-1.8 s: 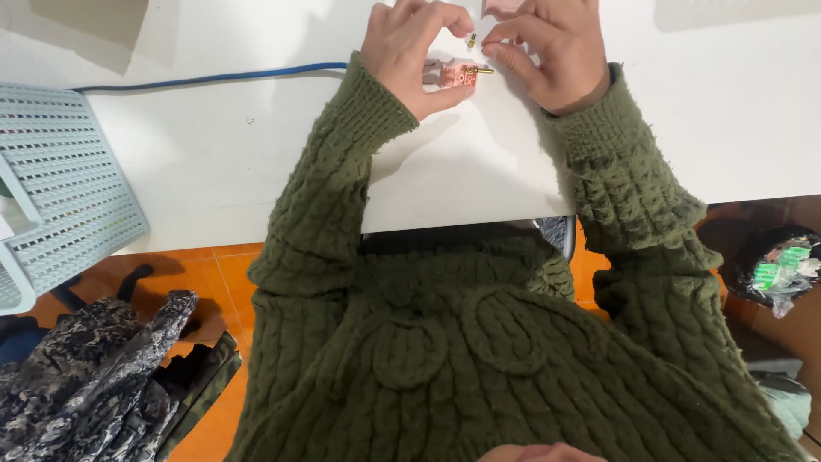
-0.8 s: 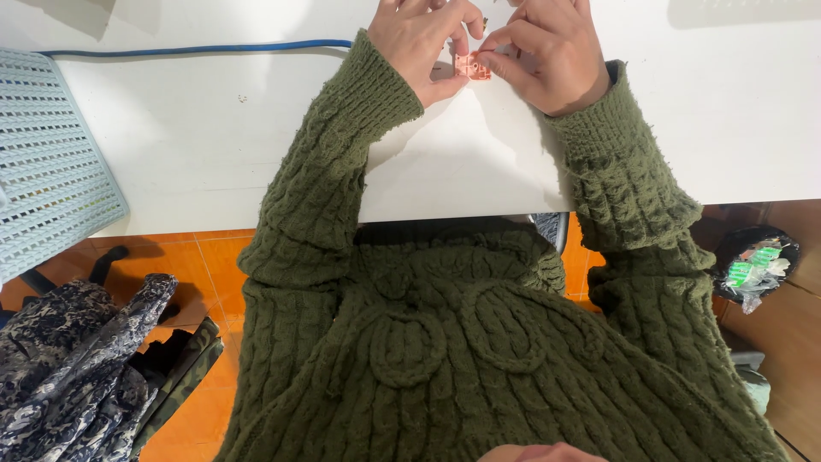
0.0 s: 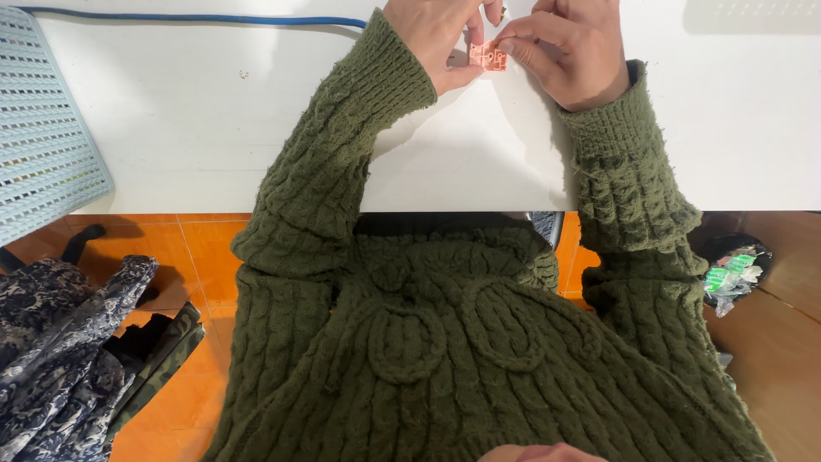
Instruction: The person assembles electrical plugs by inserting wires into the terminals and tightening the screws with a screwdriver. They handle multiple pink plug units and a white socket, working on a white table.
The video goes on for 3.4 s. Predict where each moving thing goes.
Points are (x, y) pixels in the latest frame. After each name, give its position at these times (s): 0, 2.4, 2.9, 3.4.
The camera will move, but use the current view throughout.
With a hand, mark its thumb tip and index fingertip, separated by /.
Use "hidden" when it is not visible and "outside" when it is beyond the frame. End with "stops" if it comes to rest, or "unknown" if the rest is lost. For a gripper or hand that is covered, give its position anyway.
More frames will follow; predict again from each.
left hand: (476, 67)/(486, 26) (496, 15)/(469, 7) outside (502, 3)/(492, 11)

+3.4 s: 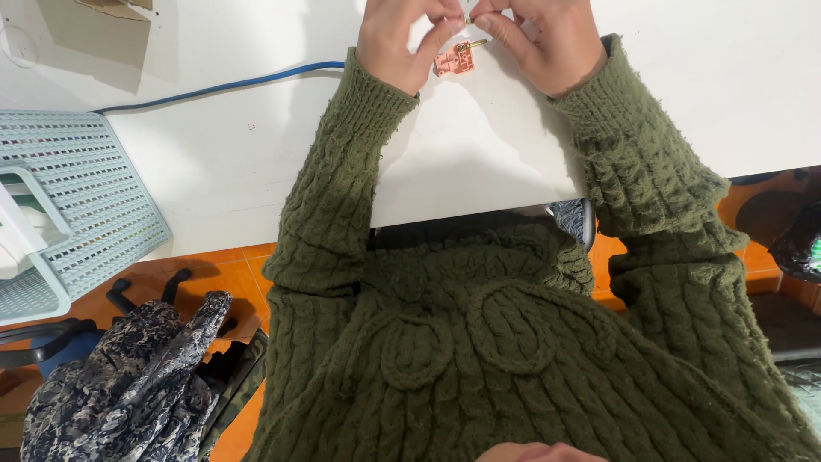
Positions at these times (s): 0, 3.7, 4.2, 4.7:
clear-handled screwdriver: hidden (496, 31) (499, 33) (488, 46)
left hand: (455, 14)/(445, 24) (472, 66)/(453, 57) stops
right hand: (483, 16)/(478, 20) (537, 36)/(511, 29) (526, 47)/(499, 36) (488, 51)/(488, 30)

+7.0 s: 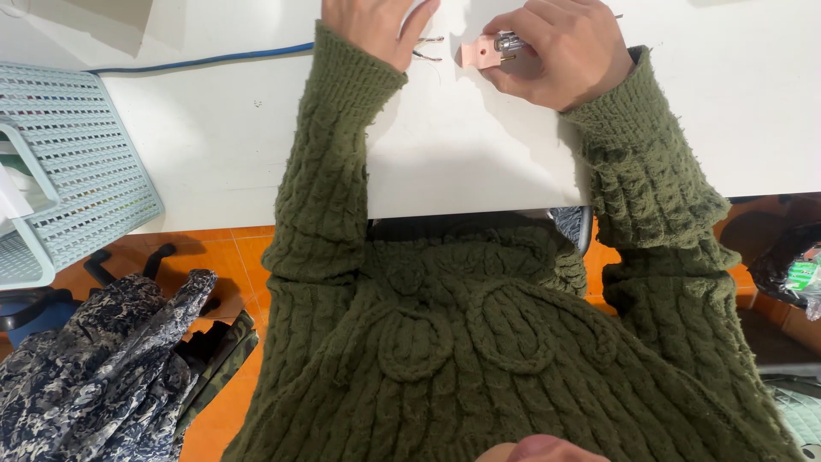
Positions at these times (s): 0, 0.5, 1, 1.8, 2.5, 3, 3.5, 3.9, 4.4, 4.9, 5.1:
pink plug body: (480, 53) (479, 50) (478, 50) outside (522, 8) (499, 46) (501, 44) (511, 37) (517, 18) outside outside
pink plug cover: (481, 51) (480, 49) (480, 49) outside (524, 6) (499, 44) (501, 43) (511, 36) (517, 16) outside outside
clear-handled screwdriver: (513, 42) (512, 39) (510, 40) outside (559, 2) (525, 40) (529, 40) (542, 37) (559, 19) outside outside
right hand: (486, 66)/(490, 32) (481, 68)/(496, 27) (484, 66)/(494, 31) (536, 22)/outside (520, 32)/outside (496, 64)/(512, 23) (496, 57)/(518, 25) (508, 42)/(524, 14) (512, 41)/(528, 1) outside outside

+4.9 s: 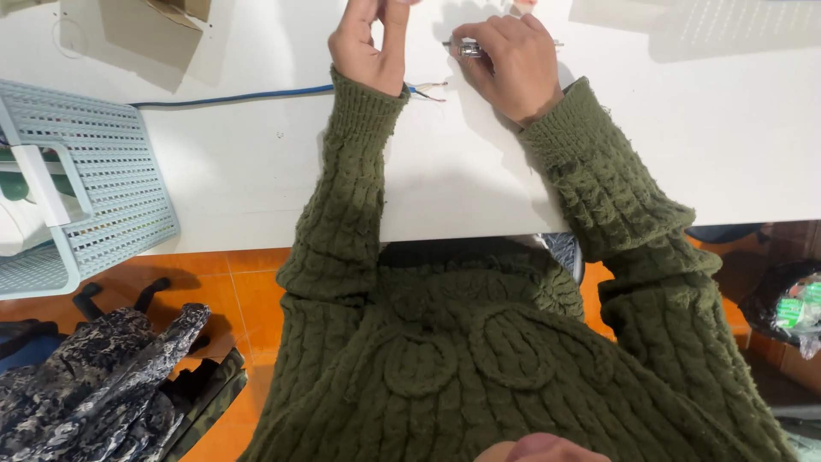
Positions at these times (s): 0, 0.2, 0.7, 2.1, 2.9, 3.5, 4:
pink plug body: (442, 6) outside (468, 14) outside outside outside outside
pink plug cover: (442, 6) outside (466, 13) outside outside outside outside
clear-handled screwdriver: (472, 49) (466, 46) (515, 41) outside (503, 8) (497, 7) (501, 16)
left hand: outside outside (469, 34)/(467, 23) outside outside (439, 7)/outside (431, 8)/outside
right hand: (454, 44)/(460, 39) (460, 36)/(452, 45) (494, 30)/(494, 28) outside/(552, 4) (504, 13)/(506, 0) (507, 10)/outside (488, 23)/(508, 13)

